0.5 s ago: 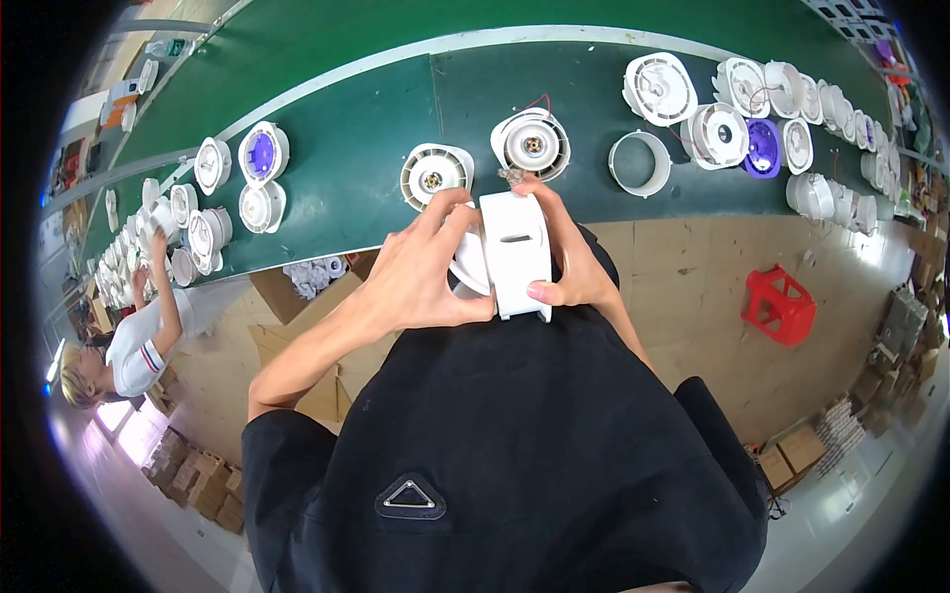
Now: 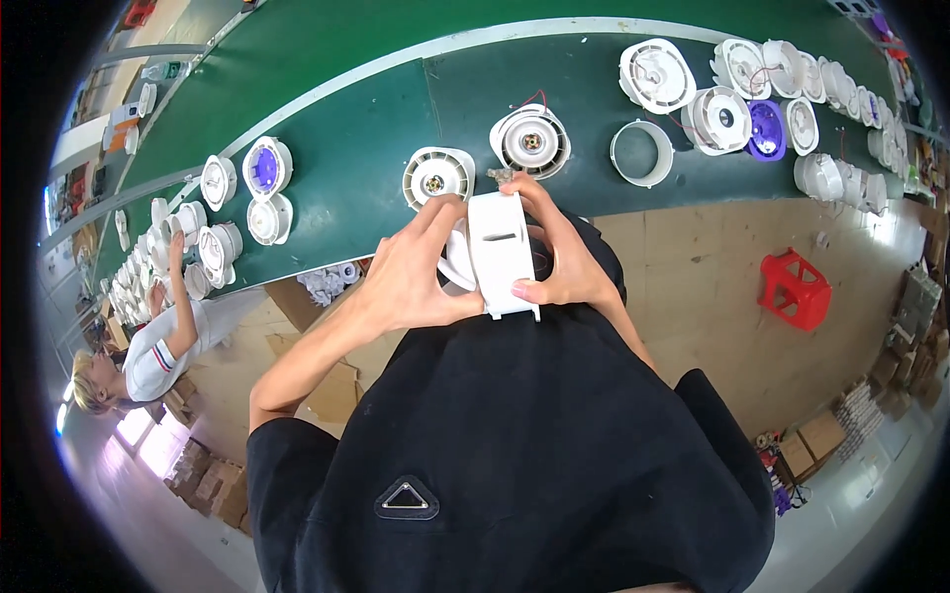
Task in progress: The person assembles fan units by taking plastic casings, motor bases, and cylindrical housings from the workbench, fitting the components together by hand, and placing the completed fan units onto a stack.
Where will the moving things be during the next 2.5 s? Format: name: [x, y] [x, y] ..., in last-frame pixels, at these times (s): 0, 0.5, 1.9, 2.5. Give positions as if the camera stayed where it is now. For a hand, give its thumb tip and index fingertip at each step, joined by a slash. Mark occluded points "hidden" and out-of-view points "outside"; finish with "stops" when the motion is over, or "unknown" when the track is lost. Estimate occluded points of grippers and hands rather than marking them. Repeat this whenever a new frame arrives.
white plastic fan unit: [493, 254] [480, 257] [509, 240] [508, 67]
left hand: [478, 292]/[465, 212] [458, 291]/[450, 213] [408, 277]/[395, 187] [467, 63]/[475, 61]
right hand: [515, 294]/[505, 189] [506, 303]/[493, 191] [541, 280]/[530, 171] [562, 67]/[552, 62]

